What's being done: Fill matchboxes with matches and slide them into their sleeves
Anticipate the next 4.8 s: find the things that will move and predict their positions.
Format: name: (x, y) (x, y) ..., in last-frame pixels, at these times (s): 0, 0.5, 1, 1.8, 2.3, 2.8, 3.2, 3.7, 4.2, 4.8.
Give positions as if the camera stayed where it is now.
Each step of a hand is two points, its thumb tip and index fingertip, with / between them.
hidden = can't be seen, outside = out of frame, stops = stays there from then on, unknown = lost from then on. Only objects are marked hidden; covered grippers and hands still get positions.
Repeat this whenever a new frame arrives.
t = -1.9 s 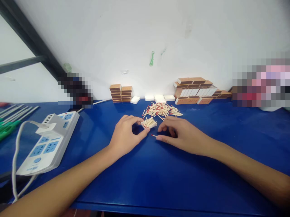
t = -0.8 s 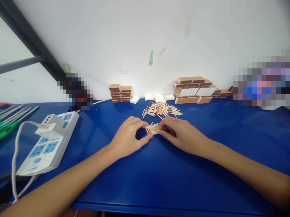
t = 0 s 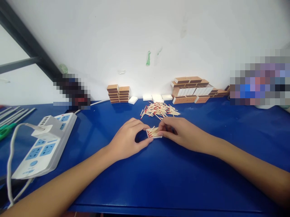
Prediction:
white matchbox tray with matches: (154, 133) (155, 135) (155, 135) (154, 136) (156, 137) stops
left hand: (153, 139)/(153, 131) (153, 141)/(153, 133) (154, 141)/(153, 133) (153, 142)/(153, 134) (154, 143)/(153, 134) (156, 144)/(154, 136) (155, 144)/(154, 135) stops
right hand: (159, 132)/(161, 134) (157, 135)/(161, 137) (159, 135)/(162, 139) (160, 131)/(161, 134) (160, 134)/(160, 137) (158, 134)/(159, 135) (159, 133)/(159, 135) (158, 135)/(162, 137) (174, 119)/(175, 120) (167, 125)/(166, 126)

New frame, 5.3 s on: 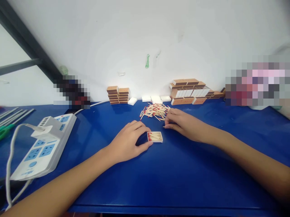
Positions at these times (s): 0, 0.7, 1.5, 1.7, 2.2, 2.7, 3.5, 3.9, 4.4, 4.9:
white matchbox tray with matches: (155, 137) (155, 137) (155, 137) (155, 137) (153, 131) (154, 134) (155, 136) stops
red-tipped match: (165, 127) (167, 127) (159, 127) (157, 126) (152, 126) hidden hidden hidden hidden hidden
left hand: (152, 142)/(153, 135) (152, 142)/(153, 134) (152, 142)/(153, 134) (152, 142)/(153, 133) (151, 136)/(149, 129) (152, 139)/(150, 132) stops
right hand: (164, 125)/(168, 127) (166, 125)/(171, 127) (163, 124)/(155, 122) (163, 124)/(158, 126) (155, 124)/(155, 126) (154, 129)/(154, 131) (158, 125)/(159, 129) (178, 110)/(179, 113) (174, 114)/(176, 117) (176, 115)/(178, 117)

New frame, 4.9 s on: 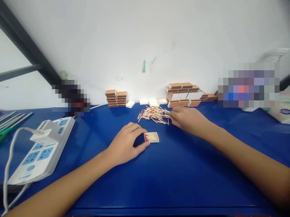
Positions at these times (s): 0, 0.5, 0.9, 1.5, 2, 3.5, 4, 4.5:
right hand: (173, 118)/(175, 120) (177, 118)/(178, 120) (175, 113)/(174, 115) (156, 136)/(153, 136) (155, 134)/(153, 136) (153, 138)/(157, 141) (153, 136)/(155, 140) (171, 120)/(171, 122)

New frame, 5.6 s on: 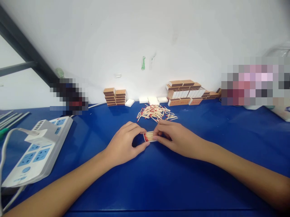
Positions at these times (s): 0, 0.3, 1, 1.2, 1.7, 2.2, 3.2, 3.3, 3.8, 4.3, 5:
few red-tipped matches: hidden hidden (170, 120) (171, 120) (171, 120) (166, 118) (151, 135) (151, 136) hidden hidden hidden
right hand: (156, 136)/(157, 139) (169, 118)/(170, 121) (173, 119)/(177, 121) (174, 119)/(178, 121) (174, 118)/(178, 120) (169, 118)/(171, 120) (157, 134)/(159, 137) (156, 134)/(156, 137) (153, 138)/(151, 141) (164, 122)/(167, 125) (153, 141)/(158, 143)

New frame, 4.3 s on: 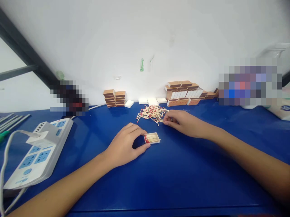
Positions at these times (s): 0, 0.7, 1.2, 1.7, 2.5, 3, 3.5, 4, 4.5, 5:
white matchbox tray with matches: (152, 139) (150, 139) (151, 141) (151, 140) (150, 137) (151, 137) (151, 136) (151, 133) (150, 134) (151, 131)
left hand: (150, 144)/(149, 136) (149, 145)/(148, 137) (150, 147)/(150, 139) (150, 147)/(149, 138) (148, 143)/(148, 135) (148, 142)/(149, 135) (147, 141)/(148, 133) (147, 137)/(148, 130) stops
right hand: (164, 122)/(166, 125) (153, 140)/(158, 143) (150, 142)/(155, 144) (149, 141)/(158, 140) unknown

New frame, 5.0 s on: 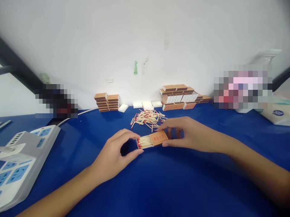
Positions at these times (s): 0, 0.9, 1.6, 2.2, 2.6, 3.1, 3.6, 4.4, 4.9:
white matchbox tray with matches: (145, 142) (144, 140) (142, 137) (141, 137) (140, 139) (139, 134) (139, 146) (138, 134) hidden
brown matchbox sleeve: (159, 138) (157, 137) (156, 135) (155, 135) (153, 135) (153, 132) (146, 144) (139, 135) (112, 97)
left hand: (141, 149)/(141, 140) (139, 145)/(139, 136) (136, 141)/(137, 134) (138, 143)/(138, 133) (135, 136)/(137, 133) (140, 143)/(135, 129) (147, 150)/(140, 134) (137, 139)/(135, 130) (126, 132)/(126, 134)
right hand: (163, 145)/(158, 136) (159, 144)/(155, 133) (157, 144)/(153, 130) (154, 145)/(150, 132) (154, 144)/(149, 130) (152, 141)/(149, 127) (155, 141)/(151, 117) (136, 145)/(134, 133) (116, 101)/(114, 96)

